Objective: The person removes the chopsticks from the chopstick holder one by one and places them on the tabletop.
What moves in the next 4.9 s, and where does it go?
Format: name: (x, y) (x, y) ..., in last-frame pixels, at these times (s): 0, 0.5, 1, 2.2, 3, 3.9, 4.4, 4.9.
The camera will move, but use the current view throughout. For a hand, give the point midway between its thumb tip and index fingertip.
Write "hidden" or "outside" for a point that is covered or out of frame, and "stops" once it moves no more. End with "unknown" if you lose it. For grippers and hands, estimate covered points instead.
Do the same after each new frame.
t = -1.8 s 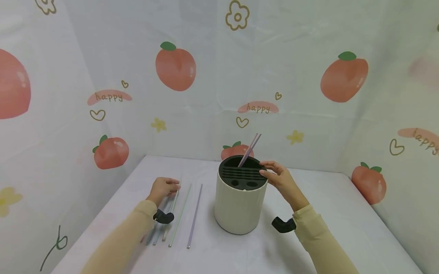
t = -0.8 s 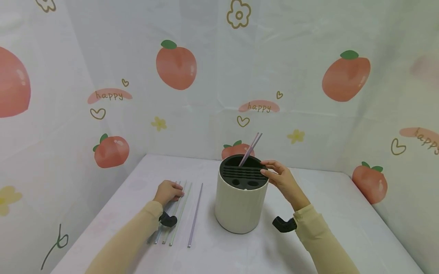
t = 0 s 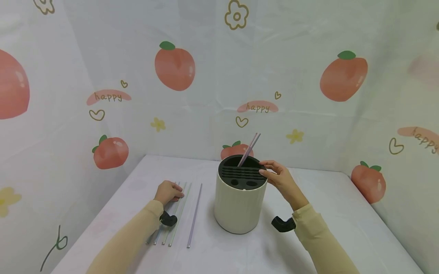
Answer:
pink chopstick: (247, 151) (247, 151) (247, 151) (248, 150) (201, 117) (146, 202) (143, 213) (145, 215)
left hand: (179, 195) (184, 169) (221, 125) (250, 147) (192, 87) (151, 179) (151, 193) (153, 195)

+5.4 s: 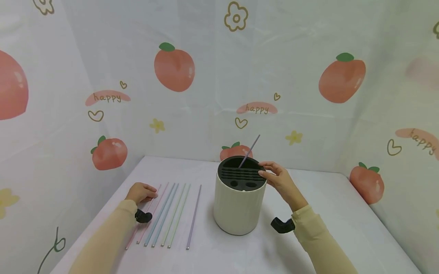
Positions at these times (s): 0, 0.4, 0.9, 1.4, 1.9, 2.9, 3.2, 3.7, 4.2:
purple chopstick: (250, 151) (250, 151) (250, 151) (250, 151) (250, 151) (250, 153) (250, 153) (236, 130) (184, 132)
left hand: (152, 197) (153, 196) (162, 168) (211, 131) (247, 142) (250, 152) (251, 152) (233, 113) (179, 108)

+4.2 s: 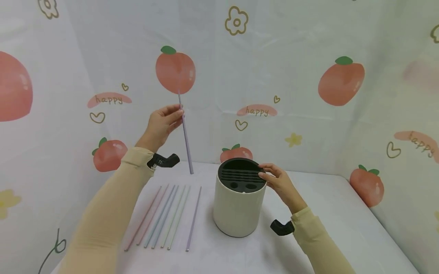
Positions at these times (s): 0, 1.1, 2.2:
purple chopstick: (185, 133) (186, 214) (187, 218)
left hand: (180, 110) (190, 194) (191, 199)

